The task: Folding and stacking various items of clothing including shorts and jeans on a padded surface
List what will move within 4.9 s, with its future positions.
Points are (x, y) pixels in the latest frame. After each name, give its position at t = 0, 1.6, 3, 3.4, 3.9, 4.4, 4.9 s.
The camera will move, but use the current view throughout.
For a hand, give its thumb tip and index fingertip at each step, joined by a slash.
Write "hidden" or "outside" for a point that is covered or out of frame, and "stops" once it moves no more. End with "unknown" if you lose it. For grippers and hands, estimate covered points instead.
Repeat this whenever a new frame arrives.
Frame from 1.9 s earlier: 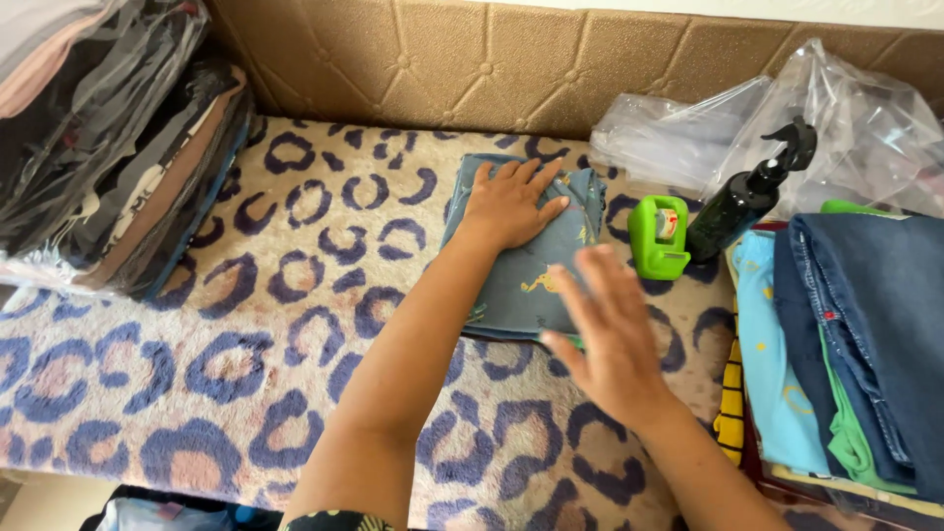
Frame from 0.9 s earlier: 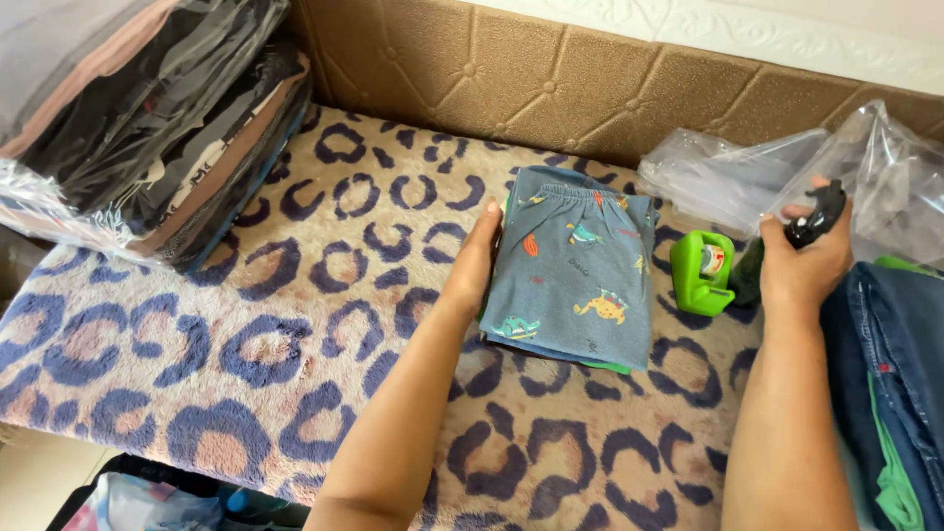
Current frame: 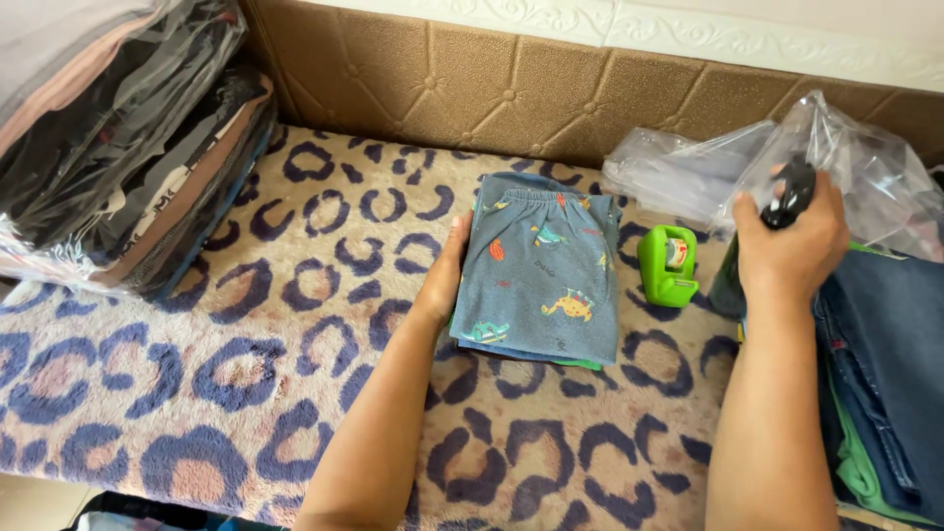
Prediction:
plain blue denim shorts: hidden outside outside (620, 217) (541, 251) stops
denim shorts with red-star Guess patch: hidden (839, 340) hidden (550, 344) (527, 338) (528, 340) (540, 256)
left hand: (456, 218)/(475, 212) (905, 313)/(828, 315) (858, 324)/(842, 290) (566, 217)/(557, 187) (509, 245)/(482, 206) (518, 236)/(459, 174) (518, 239)/(464, 186)
right hand: (746, 199)/(772, 178) (877, 321)/(888, 296) outside (693, 207)/(728, 128) (583, 244)/(615, 209) (580, 243)/(623, 218) (568, 231)/(614, 202)

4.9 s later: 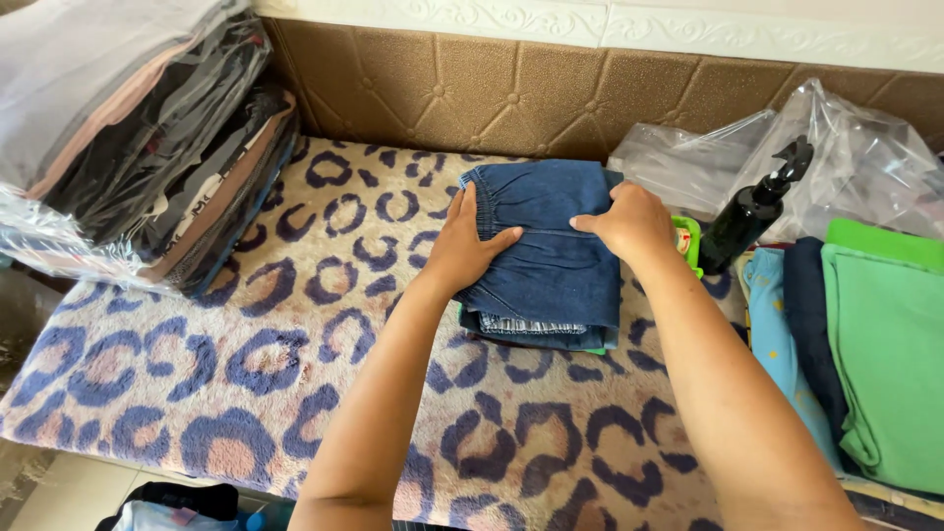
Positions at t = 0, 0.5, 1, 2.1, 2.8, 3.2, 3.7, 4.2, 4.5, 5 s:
plain blue denim shorts: (541, 240) (578, 220) outside (926, 363) (885, 338) stops
denim shorts with red-star Guess patch: (531, 324) (531, 324) (531, 324) (531, 324) (531, 324) (534, 231) (543, 216) (549, 222) (596, 134) (610, 169)
left hand: (521, 233)/(470, 186) (470, 187)/(439, 176) (502, 193)/(494, 200) (858, 353)/(799, 251) (518, 194)/(489, 178) (501, 176)/(475, 120) (496, 148)/(464, 113) (645, 162)/(648, 45) (660, 36)/(592, 20) (514, 133)/(506, 122)
right hand: (570, 225)/(615, 196) (609, 165)/(629, 142) outside outside (568, 219)/(580, 180) (562, 219)/(586, 161) (594, 200)/(597, 191) (594, 202)/(599, 178) (762, 179)/(698, 160) (728, 138)/(753, 96)

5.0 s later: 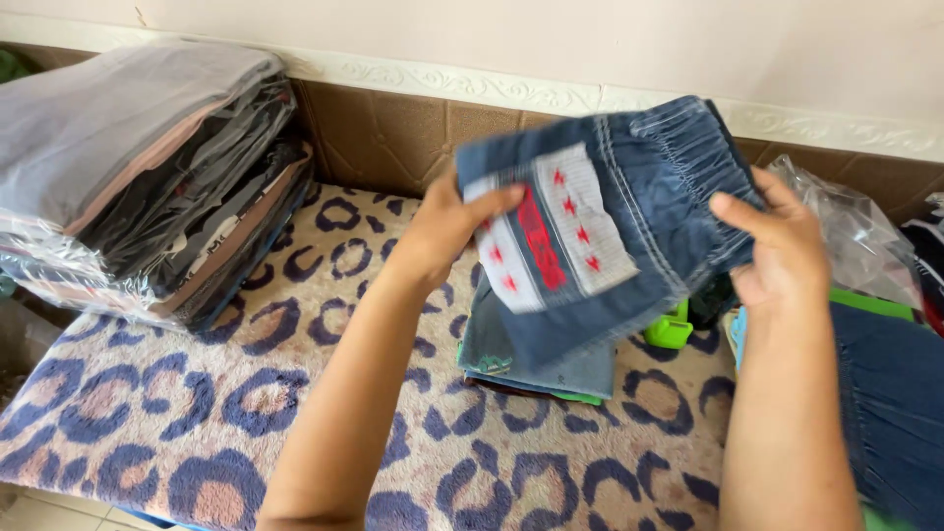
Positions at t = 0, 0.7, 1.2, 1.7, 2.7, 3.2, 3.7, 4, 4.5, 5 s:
denim shorts with red-star Guess patch: (605, 229) (562, 285) (556, 293) (558, 290) stops
left hand: (518, 193)/(510, 182) (483, 255)/(499, 229) (510, 242)/(489, 224) (510, 226)/(498, 183) (598, 206)/(588, 168) (603, 230)/(594, 210) (498, 213)/(485, 192) (512, 215)/(520, 212) (509, 203)/(506, 198) (555, 209)/(521, 199)
right hand: (710, 204)/(731, 168) (682, 281)/(650, 279) (646, 316)/(617, 328) (600, 333)/(593, 320) (541, 325)/(552, 324) (543, 341)/(547, 336) stops

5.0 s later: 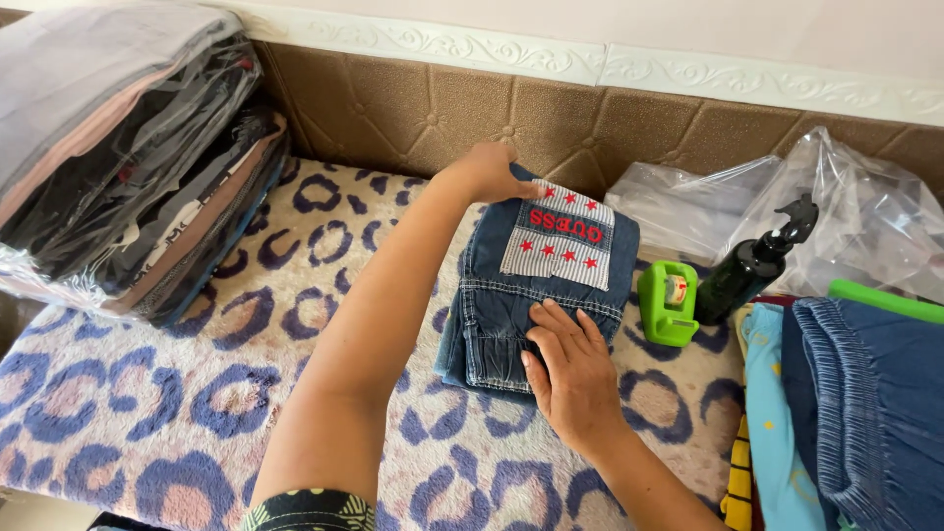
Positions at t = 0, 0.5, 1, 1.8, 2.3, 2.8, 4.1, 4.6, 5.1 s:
black spray bottle: (745, 270) (745, 270) (745, 270) (745, 270) (745, 270) (745, 270) (686, 391) (764, 264) (744, 273)
denim shorts with red-star Guess patch: (547, 285) (544, 288) (540, 292) (552, 307) stops
left hand: (547, 191)/(510, 179) (514, 192)/(504, 151) (502, 288)/(450, 265) (536, 263)/(497, 211) (595, 384)/(534, 276) (602, 374)/(543, 261) (463, 244)/(475, 228) (472, 248)/(479, 228) (496, 261)/(476, 218)
right hand: (526, 352)/(528, 336) (524, 353)/(528, 336) (562, 312)/(607, 282) (572, 352)/(606, 290) (594, 354)/(616, 286) (567, 283)/(587, 237) (636, 359)/(649, 342) (773, 216)/(803, 210) (776, 287)/outside

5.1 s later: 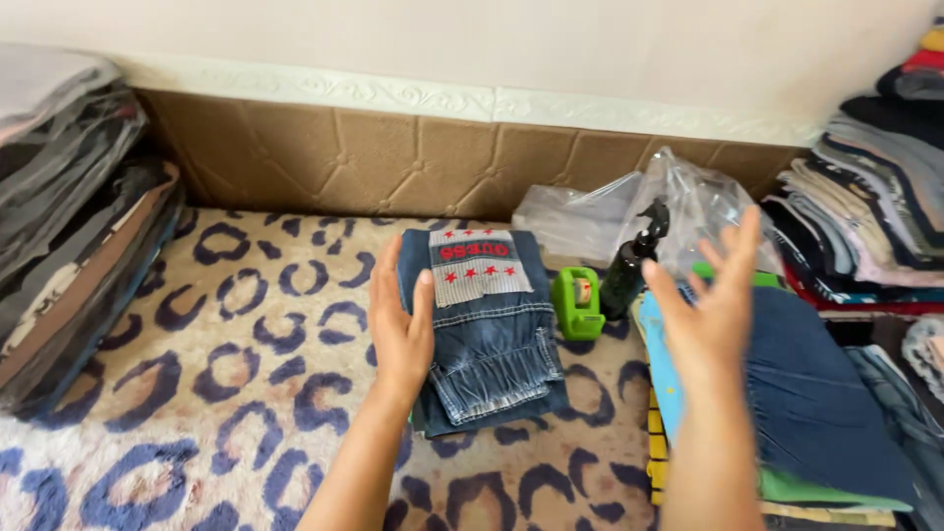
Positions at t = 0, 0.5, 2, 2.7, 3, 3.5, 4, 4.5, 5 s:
plain blue denim shorts: (804, 391) (804, 391) (756, 239) (468, 248) (444, 275) (474, 311) (482, 313) stops
left hand: (426, 279)/(401, 242) (750, 334)/(723, 271) (740, 163)/(732, 147) (354, 113)/(350, 121) (413, 114)/(416, 101) (477, 216)/(461, 223) (474, 242)/(465, 222) (470, 231)/(466, 231) (500, 287)/(461, 233)
right hand: (653, 269)/(753, 215) (777, 333)/(791, 306) (885, 250)/(882, 226) (627, 248)/(633, 214) (556, 357)/(546, 318) (556, 363)/(561, 381) (561, 361)/(579, 376) (566, 362)/(578, 379) (540, 303)/(549, 257)

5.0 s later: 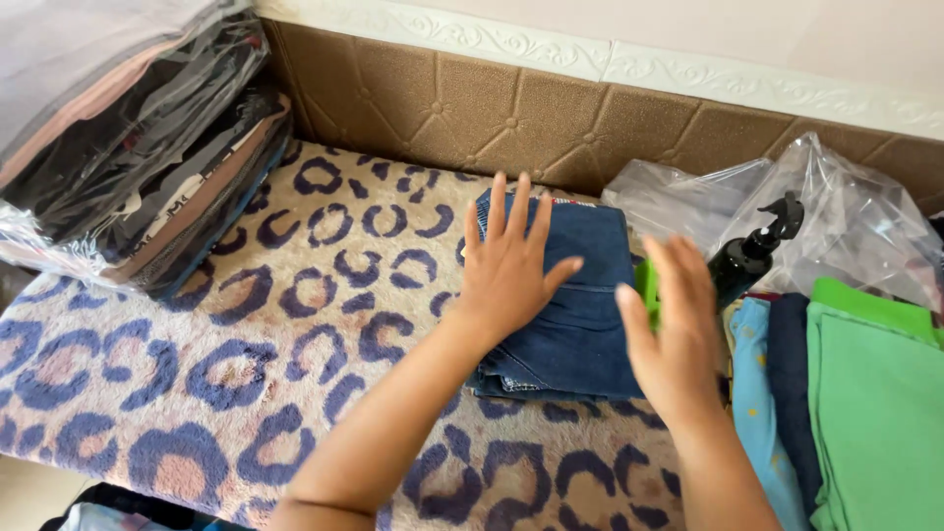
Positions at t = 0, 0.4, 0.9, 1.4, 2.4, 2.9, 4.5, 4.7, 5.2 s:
black spray bottle: (743, 261) (743, 261) (735, 256) (671, 376) (739, 263) (821, 266) stops
folded green garment: (882, 406) (882, 406) (882, 406) (882, 406) (882, 406) (882, 406) outside (906, 359) (590, 236)
left hand: (579, 263)/(547, 198) (559, 287)/(535, 236) (480, 267)/(474, 224) (455, 261)/(461, 225) (474, 262)/(474, 222) (709, 301)/(718, 244) (914, 363)/(937, 308) (790, 333)/(800, 305) (545, 250)/(495, 174)
right hand: (622, 288)/(643, 240) (568, 276)/(585, 237) (732, 232)/(776, 200) (615, 346)/(622, 340) (731, 233)/(789, 216) outside unknown

